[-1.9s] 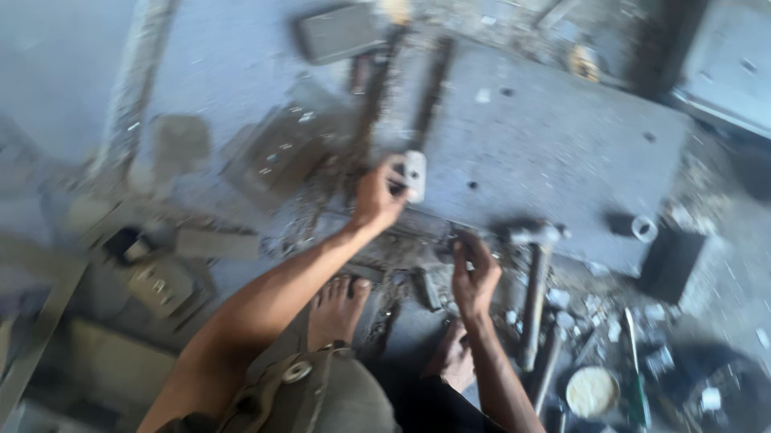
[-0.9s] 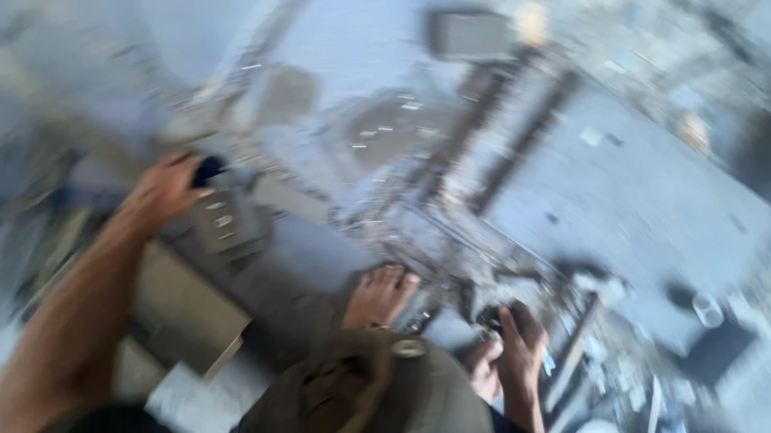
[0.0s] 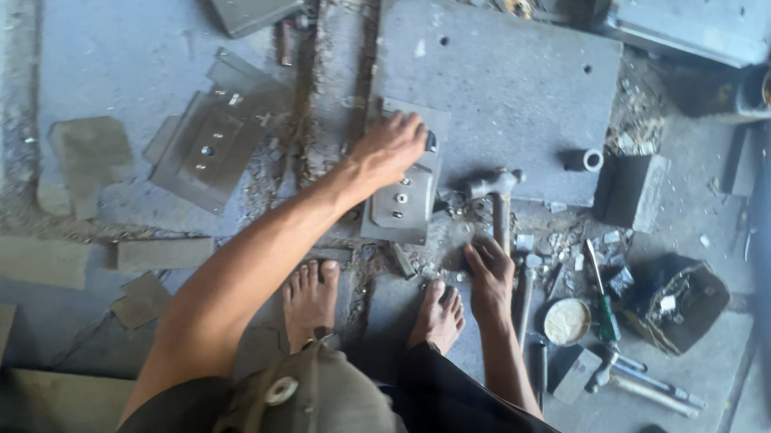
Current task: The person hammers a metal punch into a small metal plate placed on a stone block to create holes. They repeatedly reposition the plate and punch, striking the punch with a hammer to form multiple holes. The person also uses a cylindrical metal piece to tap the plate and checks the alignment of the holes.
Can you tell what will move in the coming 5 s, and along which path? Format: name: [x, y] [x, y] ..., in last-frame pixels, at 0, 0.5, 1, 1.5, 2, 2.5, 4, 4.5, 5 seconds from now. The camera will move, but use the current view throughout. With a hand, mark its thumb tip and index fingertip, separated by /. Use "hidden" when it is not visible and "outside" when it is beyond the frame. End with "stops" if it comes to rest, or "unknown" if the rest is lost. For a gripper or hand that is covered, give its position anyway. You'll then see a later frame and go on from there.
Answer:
small oval metal plate with holes: [411, 219] [390, 185] [392, 210] [396, 193] [391, 191] [387, 197] stops
left hand: [399, 145]/[416, 127] [378, 202]/[374, 195] [386, 215]/[386, 208] [385, 198]/[385, 197] [385, 191]/[377, 189] [371, 189]/[363, 187] [379, 208]/[370, 206] [368, 202]/[355, 192] [378, 207]/[371, 206]
right hand: [466, 247]/[468, 237] [397, 198]/[401, 187] [404, 215]/[404, 195] [404, 207]/[404, 201] [397, 204]/[401, 208] [418, 202]/[422, 200] [397, 209]/[401, 207] [413, 207]/[423, 199] [394, 213]/[397, 209]

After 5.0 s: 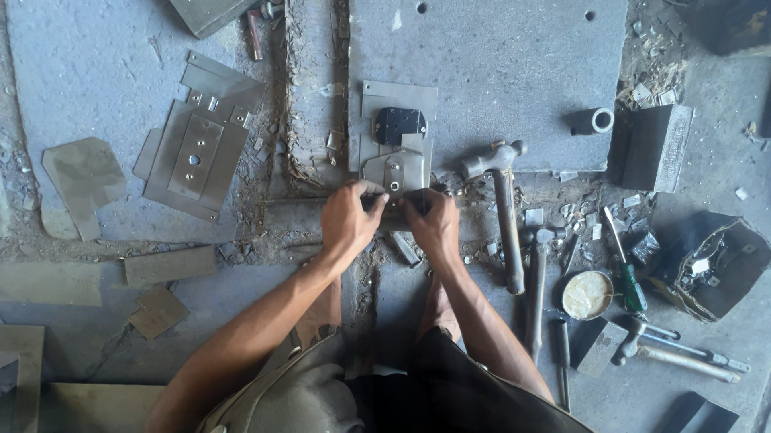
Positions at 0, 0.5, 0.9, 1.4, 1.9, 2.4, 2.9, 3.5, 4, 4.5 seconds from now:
small oval metal plate with holes: [394, 183] [395, 183] [393, 183] [393, 183] [393, 184] [392, 181] [393, 181] [394, 176] [350, 151] [432, 108]
hollow metal cylinder: [595, 120] [595, 120] [595, 120] [595, 120] [595, 120] [595, 120] [595, 120] [595, 120] [580, 117] [435, 109]
left hand: [385, 196]/[378, 194] [380, 193]/[375, 189] [372, 183]/[348, 161] [373, 182]/[354, 160] [373, 183]/[355, 162] [382, 195]/[375, 188] [386, 198]/[384, 192] [393, 198]/[401, 188] [353, 181]/[357, 160] [422, 121]/[432, 77]
right hand: [403, 200]/[408, 195] [414, 196]/[419, 193] [422, 188]/[435, 170] [407, 189]/[429, 175] [405, 189]/[430, 175] [411, 198]/[418, 197] [408, 200]/[407, 201] [401, 219]/[402, 210] [567, 114]/[588, 94] [472, 151]/[486, 125]

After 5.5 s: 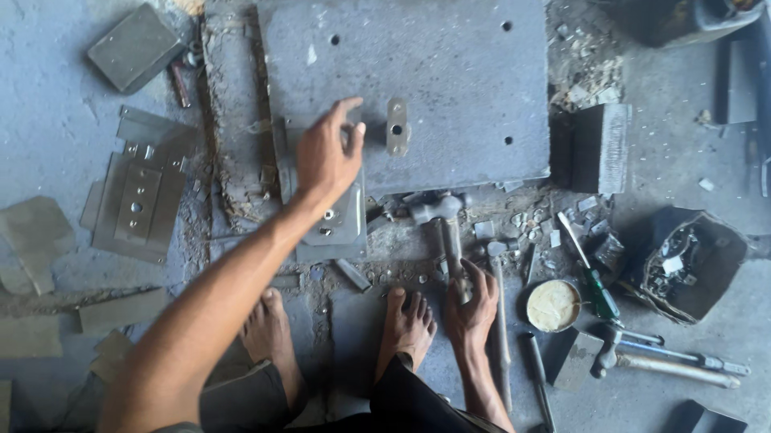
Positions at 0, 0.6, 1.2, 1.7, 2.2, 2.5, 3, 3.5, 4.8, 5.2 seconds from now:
metal lock plate assembly with black block: [330, 207] [302, 199] [166, 257] [175, 268] stops
large ball-peen hammer with wooden handle: [452, 250] [434, 255] [434, 255] [434, 255] [434, 255] [445, 267] [681, 290] [529, 206] [478, 201] [463, 197]
short steel punch: [353, 275] [353, 275] [324, 283] [369, 255] [370, 118] [387, 122] [395, 126] [388, 134] stops
left hand: [358, 131]/[356, 103] [302, 189]/[315, 146] [160, 255]/[166, 217] [365, 249]/[382, 243] [388, 128]/[384, 108] [403, 131]/[402, 110] [410, 141]/[402, 114] [406, 147]/[403, 121] [404, 143]/[393, 117] [405, 144]/[392, 117]
right hand: [454, 280]/[466, 260] [446, 276]/[447, 262] [342, 290]/[351, 268] [386, 262]/[390, 246] [451, 266]/[462, 254] [440, 296]/[452, 273] [543, 299]/[564, 279] [515, 272]/[560, 234] [482, 249]/[506, 213] [472, 241]/[489, 207]

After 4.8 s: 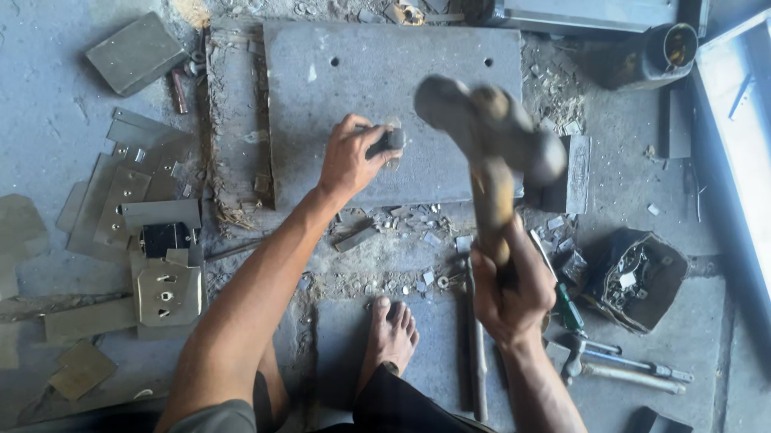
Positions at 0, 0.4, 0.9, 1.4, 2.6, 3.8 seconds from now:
small oval metal plate with holes: [393, 147] [393, 147] [344, 145] [328, 159] [321, 151] [365, 177]
large ball-peen hammer with wooden handle: [492, 192] [473, 192] [439, 194] [378, 194] [375, 190] hidden
short steel punch: [389, 141] [390, 138] [335, 136] [321, 145] [306, 147] [362, 197]
left hand: [398, 154]/[388, 130] [399, 156]/[388, 130] [348, 153]/[333, 131] [328, 151]/[321, 136] [314, 155]/[310, 142] [370, 198]/[363, 184]
right hand: [481, 244]/[506, 209] [470, 238]/[488, 206] [441, 250]/[460, 210] [390, 237]/[395, 202] [389, 238]/[398, 202] [371, 205]/[367, 212]

